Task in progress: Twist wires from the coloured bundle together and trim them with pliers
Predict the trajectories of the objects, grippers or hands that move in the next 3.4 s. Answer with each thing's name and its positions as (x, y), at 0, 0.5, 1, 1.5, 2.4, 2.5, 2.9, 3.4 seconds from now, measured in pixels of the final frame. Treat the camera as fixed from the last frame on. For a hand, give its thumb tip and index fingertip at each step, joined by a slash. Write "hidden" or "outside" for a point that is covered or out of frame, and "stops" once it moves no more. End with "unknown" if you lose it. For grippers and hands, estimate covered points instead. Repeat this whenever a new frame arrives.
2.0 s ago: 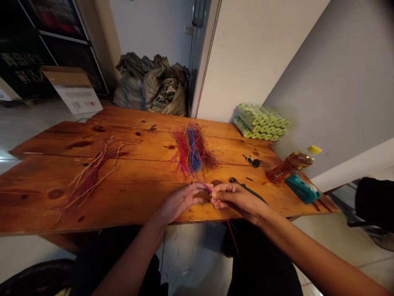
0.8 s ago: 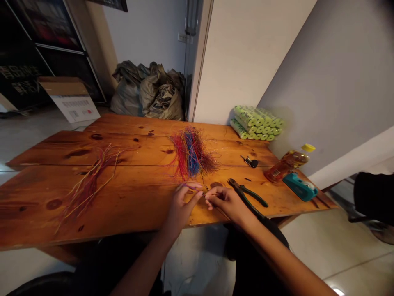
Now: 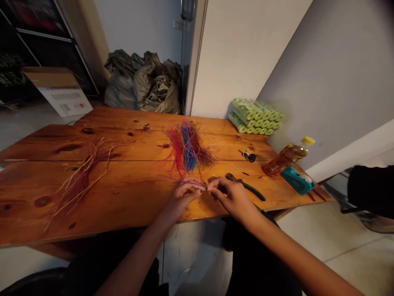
bunch of thin red, pink and yellow wires: (204, 188) (201, 194) (203, 196) (202, 200) (206, 201) (206, 201) (204, 198) hidden
left hand: (201, 190)/(205, 190) (198, 192)/(198, 197) (200, 195)/(201, 193) (201, 199)/(200, 198) (205, 200)/(205, 200) (204, 200)/(204, 200) (203, 197)/(201, 200) (199, 193)/(199, 200)
right hand: (210, 188)/(208, 191) (207, 196)/(203, 199) (209, 195)/(207, 198) (210, 202)/(206, 202) (209, 202)/(208, 202) (209, 202)/(208, 202) (210, 202)/(208, 201) (205, 203)/(203, 199)

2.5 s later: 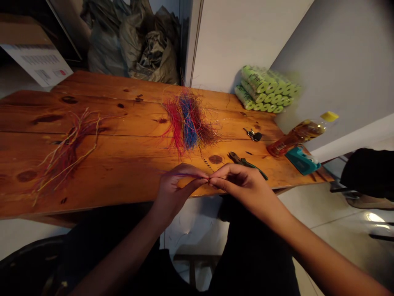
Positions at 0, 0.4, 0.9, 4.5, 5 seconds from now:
bunch of thin red, pink and yellow wires: (208, 180) (206, 177) hidden hidden (242, 233)
left hand: (206, 179)/(206, 179) (205, 176)/(203, 179) (200, 171)/(200, 178) unknown

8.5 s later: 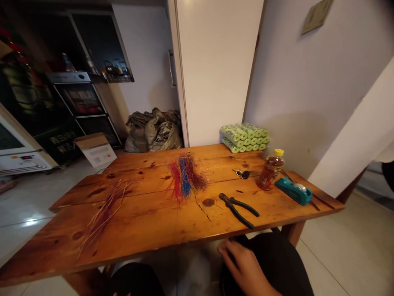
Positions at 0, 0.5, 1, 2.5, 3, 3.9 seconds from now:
bunch of thin red, pink and yellow wires: hidden hidden (215, 205) (204, 211) (226, 210) (219, 215)
twisted black and yellow wire: (201, 208) (201, 208) (201, 208) (201, 208) (201, 208) (207, 192)
right hand: (222, 251)/(219, 256) (188, 236)/(187, 218) (227, 191)/(221, 207) (202, 202)/(200, 210) (229, 182)/(227, 187) (221, 185)/(217, 190)

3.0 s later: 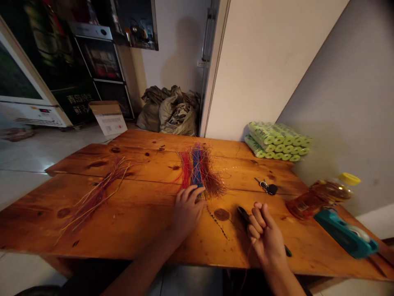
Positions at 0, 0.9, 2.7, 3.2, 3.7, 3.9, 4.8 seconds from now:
bunch of thin red, pink and yellow wires: (252, 243) (243, 248) (252, 190) (260, 208) (269, 230) (278, 236) (266, 223)
twisted black and yellow wire: (216, 221) (223, 202) (231, 159) (228, 175) stops
left hand: (201, 203)/(206, 203) (204, 198)/(205, 200) (208, 211)/(213, 209) (216, 239)/(225, 239) (219, 218)/(220, 208) (221, 219)/(221, 209) (217, 203)/(214, 205)
right hand: (264, 204)/(257, 208) (250, 204)/(242, 207) (254, 173)/(245, 172) (221, 239)/(212, 241) (284, 205)/(278, 223) (298, 206)/(293, 221) (265, 206)/(257, 218)

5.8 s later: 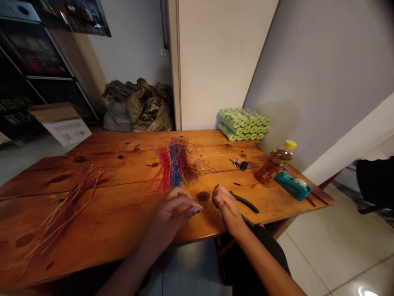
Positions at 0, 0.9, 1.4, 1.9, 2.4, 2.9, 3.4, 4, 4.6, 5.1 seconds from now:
bunch of thin red, pink and yellow wires: (219, 214) hidden hidden outside (199, 240) (183, 242) (191, 259) (197, 260) (196, 247) (190, 225)
left hand: (197, 207)/(198, 211) (183, 196)/(187, 197) (227, 232)/(231, 234) (204, 216)/(207, 218) (187, 212)/(186, 210) (181, 212)/(176, 213) (183, 219)/(179, 222) (182, 214)/(183, 212) (189, 211)/(191, 216) (170, 194)/(174, 191)

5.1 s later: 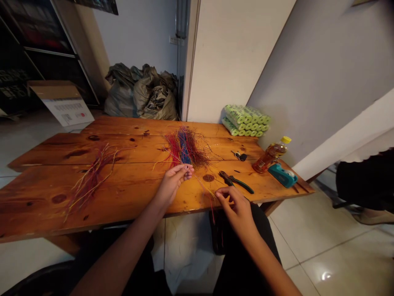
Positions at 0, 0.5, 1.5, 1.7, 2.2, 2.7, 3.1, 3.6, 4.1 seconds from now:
bunch of thin red, pink and yellow wires: (205, 191) (200, 193) (195, 187) (195, 188) (196, 188) (197, 186) (202, 191) (205, 197) (206, 200)
left hand: (189, 168)/(191, 167) (182, 164)/(181, 164) (178, 163)/(177, 163) (178, 162)/(177, 162) (182, 165)/(181, 165) (179, 164)/(180, 163) (183, 167)/(184, 167) (202, 185)/(204, 189) (204, 187)/(205, 191)

